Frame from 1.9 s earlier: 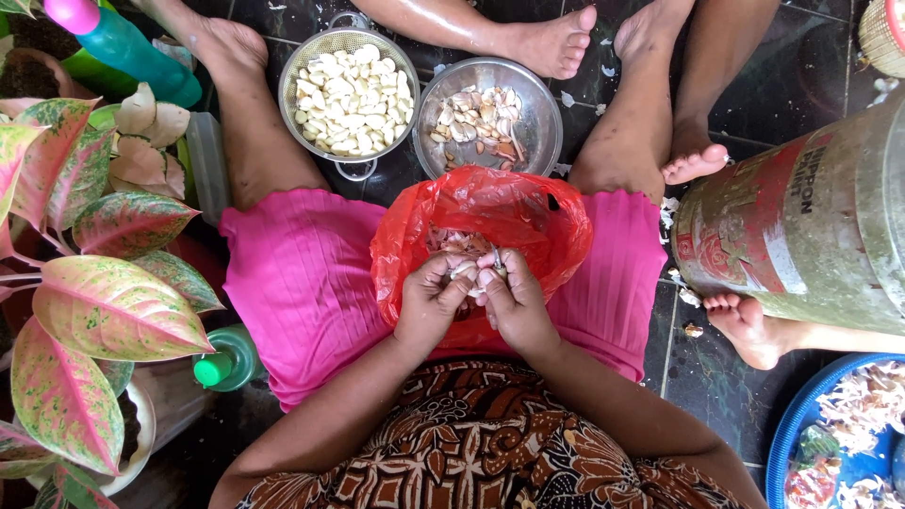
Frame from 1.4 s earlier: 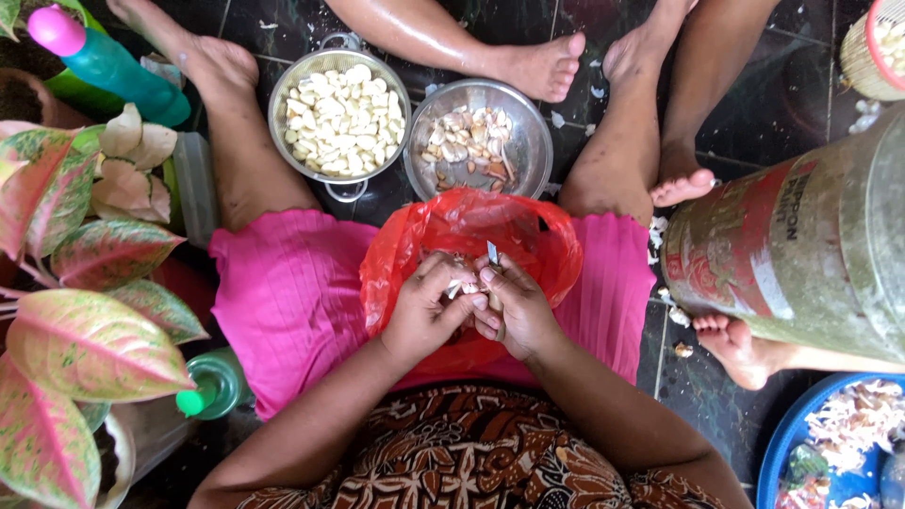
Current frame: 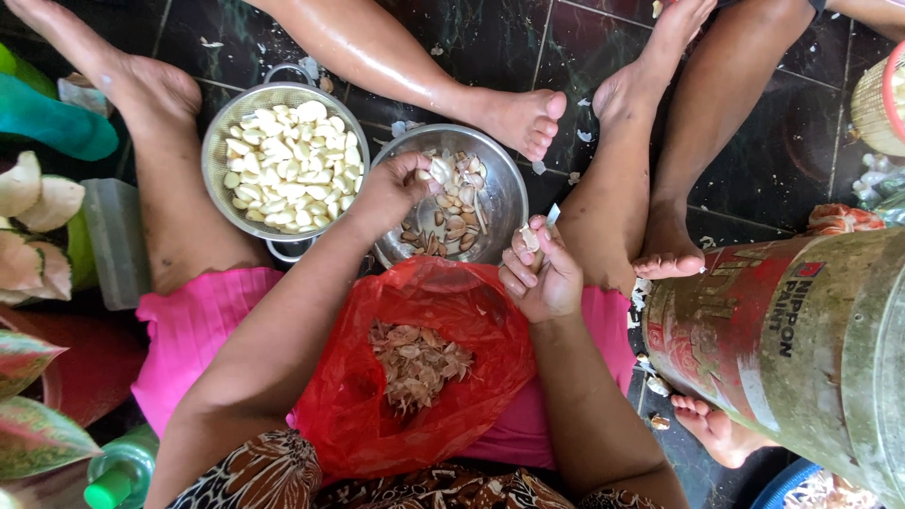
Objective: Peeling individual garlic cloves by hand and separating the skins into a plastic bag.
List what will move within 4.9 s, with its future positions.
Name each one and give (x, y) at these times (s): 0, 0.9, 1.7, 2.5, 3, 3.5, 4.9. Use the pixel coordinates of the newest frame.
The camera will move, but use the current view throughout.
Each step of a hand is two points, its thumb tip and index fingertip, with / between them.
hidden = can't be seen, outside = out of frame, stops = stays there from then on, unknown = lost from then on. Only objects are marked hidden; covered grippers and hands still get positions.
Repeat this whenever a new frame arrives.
small knife: (550, 222) (533, 262) hidden hidden hidden (434, 418) hidden
peeled white garlic clove: (423, 175) (427, 316) (411, 421) (409, 423) (416, 429) hidden hidden
garlic clove: (440, 171) hidden (427, 391) (432, 403) (432, 399) (425, 402) (432, 410)
left hand: (433, 188)/(433, 174) (448, 292)/(455, 273) (424, 396)/(422, 367) (429, 404)/(424, 383) (434, 411)/(427, 382) (436, 416)/(423, 388) (430, 419)/(426, 406)
right hand: (546, 231)/(538, 223) (530, 269)/(515, 264) (459, 408)/(442, 379) (454, 412)/(440, 383) (455, 411)/(446, 383) (451, 416)/(438, 388) (451, 407)/(443, 390)

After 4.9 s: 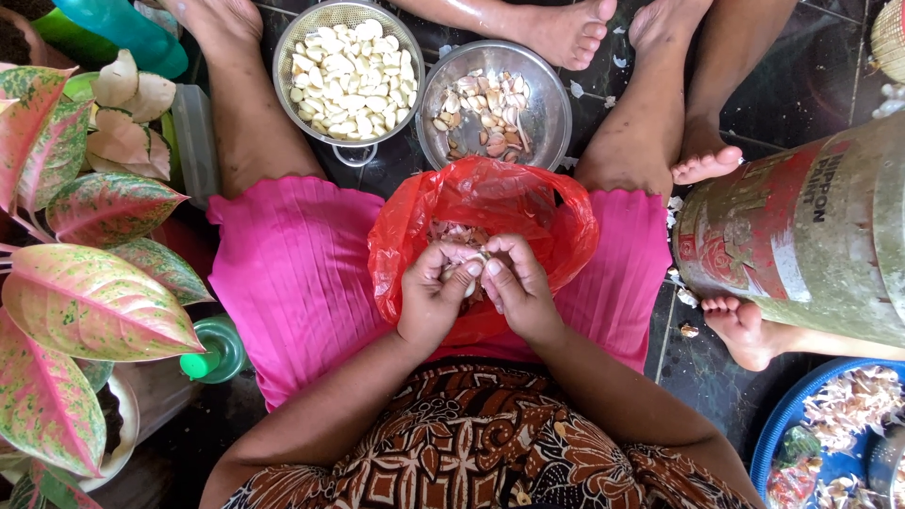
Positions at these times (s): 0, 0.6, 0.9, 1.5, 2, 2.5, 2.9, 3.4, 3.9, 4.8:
peeled white garlic clove: hidden (458, 285) (442, 268) (457, 282) (456, 280) (457, 284) (458, 279) (456, 284) (452, 292) hidden
garlic clove: (478, 262) (476, 259) (479, 248) (470, 252) (466, 250) (472, 255) (469, 243) (469, 242) (472, 249) (366, 89)
left hand: (478, 265)/(474, 255) (469, 248)/(469, 240) (484, 264)/(472, 235) (475, 263)/(465, 237) (470, 258)/(461, 245) (471, 260)/(466, 244) (473, 254)/(462, 235) (465, 245)/(465, 241) (465, 259)/(471, 237) (363, 99)/(338, 68)
right hand: (495, 262)/(487, 249) (504, 257)/(491, 249) (501, 249)/(496, 243) (495, 266)/(493, 219) (489, 266)/(477, 248) (505, 251)/(489, 233) (495, 260)/(486, 236) (497, 256)/(486, 242) (500, 256)/(490, 242) (497, 257)/(501, 228)

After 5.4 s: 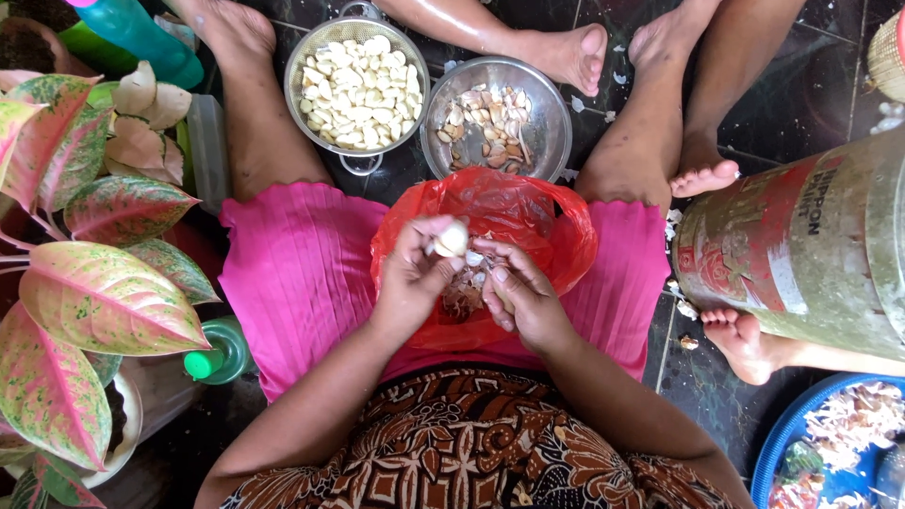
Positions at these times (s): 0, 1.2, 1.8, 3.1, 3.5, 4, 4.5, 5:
small knife: (481, 263) (490, 277) (500, 285) (494, 281) hidden hidden hidden (496, 277)
plump garlic clove: (451, 240) (484, 255) (476, 266) (478, 272) (478, 259) (466, 255) (473, 260) (477, 257)
left hand: (465, 262)/(447, 216) (468, 265)/(458, 253) (475, 270)/(479, 247) (485, 277)/(481, 270) (486, 275)/(476, 247) (467, 263)/(470, 243) (466, 262)/(473, 256) (467, 258)/(471, 245)
right hand: (498, 270)/(482, 239) (498, 260)/(478, 260) (505, 263)/(492, 285) (501, 264)/(490, 263) (499, 261)/(493, 255) (503, 266)/(502, 227) (495, 266)/(483, 253) (501, 260)/(489, 251)

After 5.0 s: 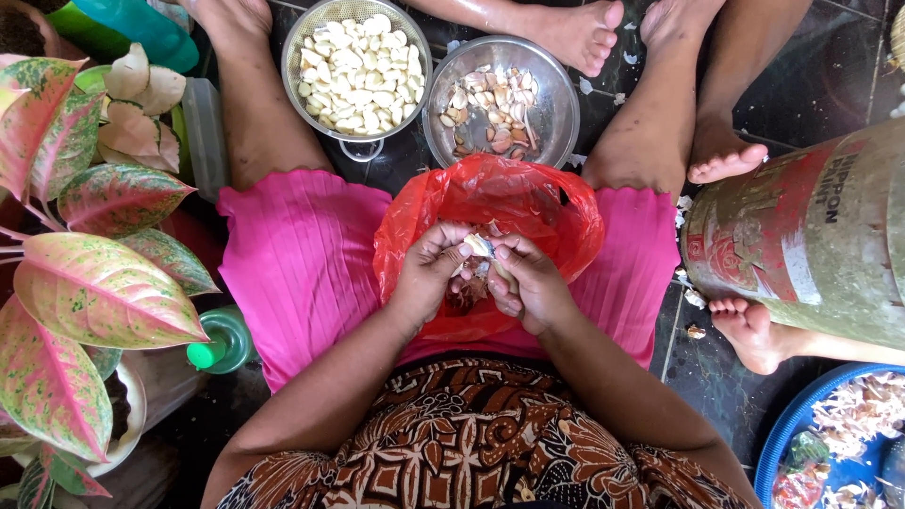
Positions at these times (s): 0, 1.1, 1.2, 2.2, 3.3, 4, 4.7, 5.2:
pale garlic clove: hidden hidden hidden (421, 182) (444, 256) (471, 249) stops
left hand: (467, 246)/(470, 234) (464, 241)/(470, 234) (465, 247)/(472, 238) (412, 200)/(424, 148) (444, 229)/(458, 233) (466, 249)/(464, 240) (478, 261)/(475, 250) (470, 251)/(465, 248)
right hand: (501, 249)/(489, 240) (496, 249)/(490, 238) (502, 246)/(497, 233) (506, 253)/(501, 216) (514, 249)/(507, 218) (495, 263)/(483, 235) (492, 257)/(485, 245) (495, 260)/(487, 246)

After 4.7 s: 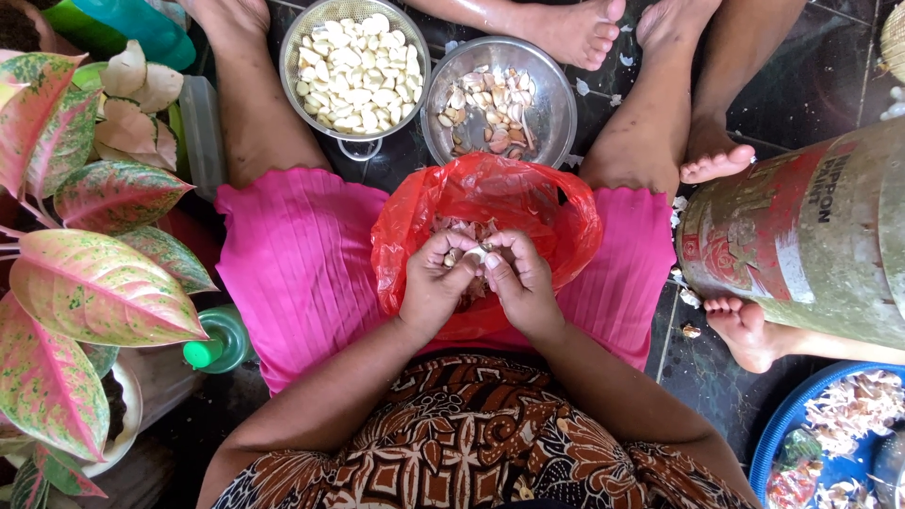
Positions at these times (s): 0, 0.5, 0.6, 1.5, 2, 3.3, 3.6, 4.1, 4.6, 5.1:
left hand: (479, 258)/(476, 247) (471, 248)/(466, 245) (473, 252)/(468, 249) (475, 256)/(468, 252) (468, 246)/(464, 243) (473, 255)/(475, 253) (465, 239)/(458, 227) (469, 237)/(467, 234) (482, 249)/(473, 243) (483, 266)/(479, 256)

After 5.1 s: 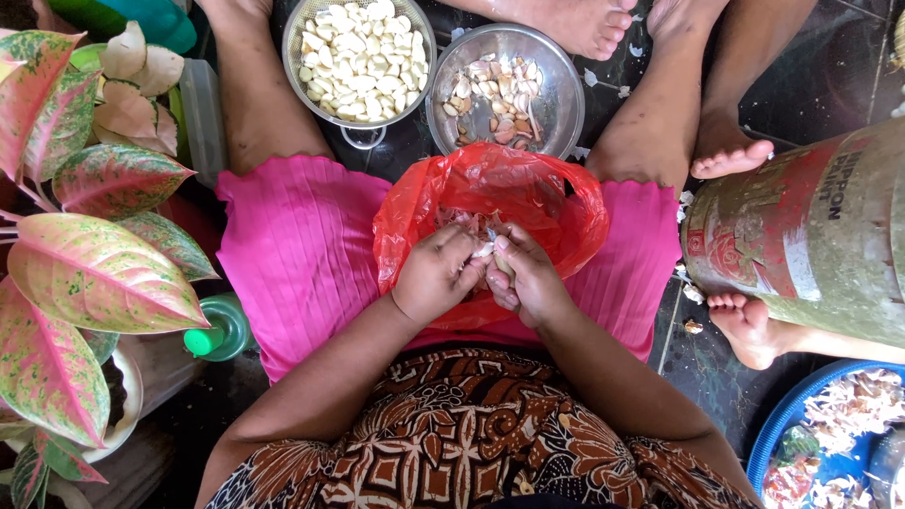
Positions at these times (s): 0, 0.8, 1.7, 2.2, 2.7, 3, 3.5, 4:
pale garlic clove: (482, 250) (485, 234) (474, 228) (485, 234) (477, 232) stops
left hand: (486, 259)/(482, 249) (484, 239)/(478, 223) (469, 233)/(464, 217) (477, 246)/(474, 239) (480, 244)/(469, 227) (480, 247)/(475, 224) (475, 249)/(473, 229) (474, 241)/(465, 221)
right hand: (503, 237)/(491, 239) (501, 239)/(501, 232) (496, 247)/(493, 209) (502, 236)/(491, 225) (502, 238)/(492, 225) (488, 248)/(479, 218) (487, 244)/(477, 226) (497, 236)/(490, 228)

